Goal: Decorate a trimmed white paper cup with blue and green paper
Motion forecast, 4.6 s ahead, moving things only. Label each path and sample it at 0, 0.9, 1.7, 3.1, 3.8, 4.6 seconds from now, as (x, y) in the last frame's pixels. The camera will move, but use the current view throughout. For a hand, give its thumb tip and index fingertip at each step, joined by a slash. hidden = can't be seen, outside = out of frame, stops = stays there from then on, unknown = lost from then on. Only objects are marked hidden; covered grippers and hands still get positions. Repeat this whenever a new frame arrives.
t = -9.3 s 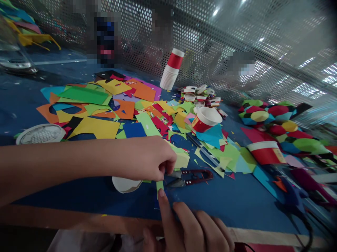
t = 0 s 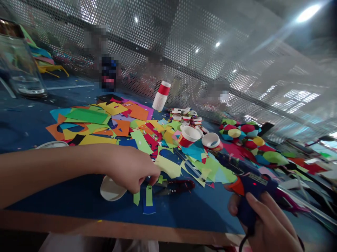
blue hot glue gun: (255, 184) (197, 140) (197, 143) (195, 150) (196, 154) (195, 146)
left hand: (134, 185)/(149, 187) (146, 207)/(153, 199) (141, 202)/(146, 189) (139, 174)/(142, 182) (135, 177)/(137, 187) (134, 182)/(134, 192)
right hand: (242, 199)/(244, 204) (193, 146)/(182, 152) (193, 149)/(183, 155) (188, 157)/(178, 165) (183, 163)/(182, 176) (195, 149)/(196, 146)

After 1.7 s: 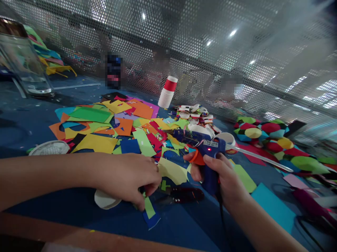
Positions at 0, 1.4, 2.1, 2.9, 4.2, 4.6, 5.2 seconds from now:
blue hot glue gun: (206, 147) (204, 155) (205, 160) (205, 149) (195, 150) (194, 151) (194, 155)
pointed light green paper strip: (150, 207) (150, 199) stops
left hand: (140, 211)/(145, 197) (139, 179)/(141, 189) (133, 183)/(135, 195) (132, 188)/(131, 200) unknown
right hand: (201, 154)/(189, 160) (196, 163)/(182, 172) (189, 171)/(187, 185) (205, 153)/(206, 149) (203, 158)/(201, 154) (204, 159)/(200, 147) (193, 159)/(192, 151)

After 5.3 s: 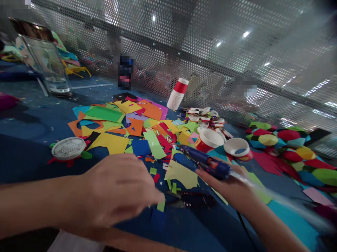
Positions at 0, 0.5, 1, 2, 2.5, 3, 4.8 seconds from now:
blue hot glue gun: (210, 165) (213, 190) (216, 185) (228, 191) (226, 188) (220, 179) (221, 175)
small blue paper piece: (158, 219) (158, 219) (158, 219) (163, 213) (164, 210) stops
light green paper strip: (148, 198) (148, 198) (148, 198) (151, 205) (152, 201) (154, 232) hidden
short green paper strip: (141, 198) (141, 198) (141, 198) (141, 198) (142, 202) (147, 206) (147, 206)
red-handled thread snips: (191, 200) (191, 200) (191, 200) (191, 200) (191, 200) (180, 183) (181, 169)
pale yellow paper scrap: (181, 174) (181, 174) (181, 174) (181, 174) (181, 174) (175, 170) (187, 175)
left hand: (145, 198)/(161, 203) (148, 250)/(159, 228) (143, 213)/(143, 185) (148, 251)/(164, 234) (151, 234)/(164, 215) (159, 241)/(156, 231) unknown
right hand: (196, 168)/(199, 167) (214, 211)/(201, 205) (222, 203)/(210, 206) (234, 208)/(219, 213) (232, 205)/(210, 203) (228, 189)/(210, 186) (222, 181)/(204, 187)

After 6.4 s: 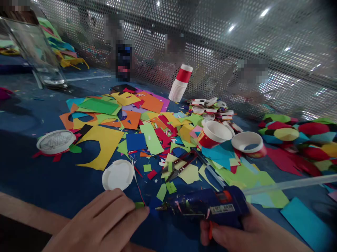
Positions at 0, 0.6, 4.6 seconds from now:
blue hot glue gun: (211, 206) (211, 207) (216, 211)
left hand: (116, 217)/(147, 212) (123, 218)/(148, 210) (123, 221)/(147, 209)
right hand: (201, 224)/(201, 229) (200, 230)/(207, 238) (201, 238)/(204, 240)

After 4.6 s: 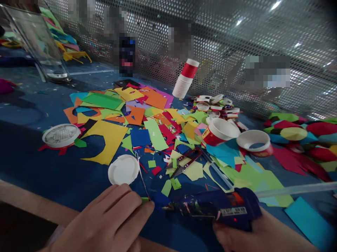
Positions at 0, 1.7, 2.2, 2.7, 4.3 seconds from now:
blue hot glue gun: (221, 209) outside outside outside outside
small blue paper piece: (159, 201) (163, 205) (162, 204) (162, 205) (164, 206)
trimmed red and white paper cup: (254, 143) (254, 143) (254, 143) (267, 158) (313, 171)
right hand: (205, 233)/(208, 236) outside (322, 165)/(319, 189) (328, 188)/(330, 205) outside/(175, 242)

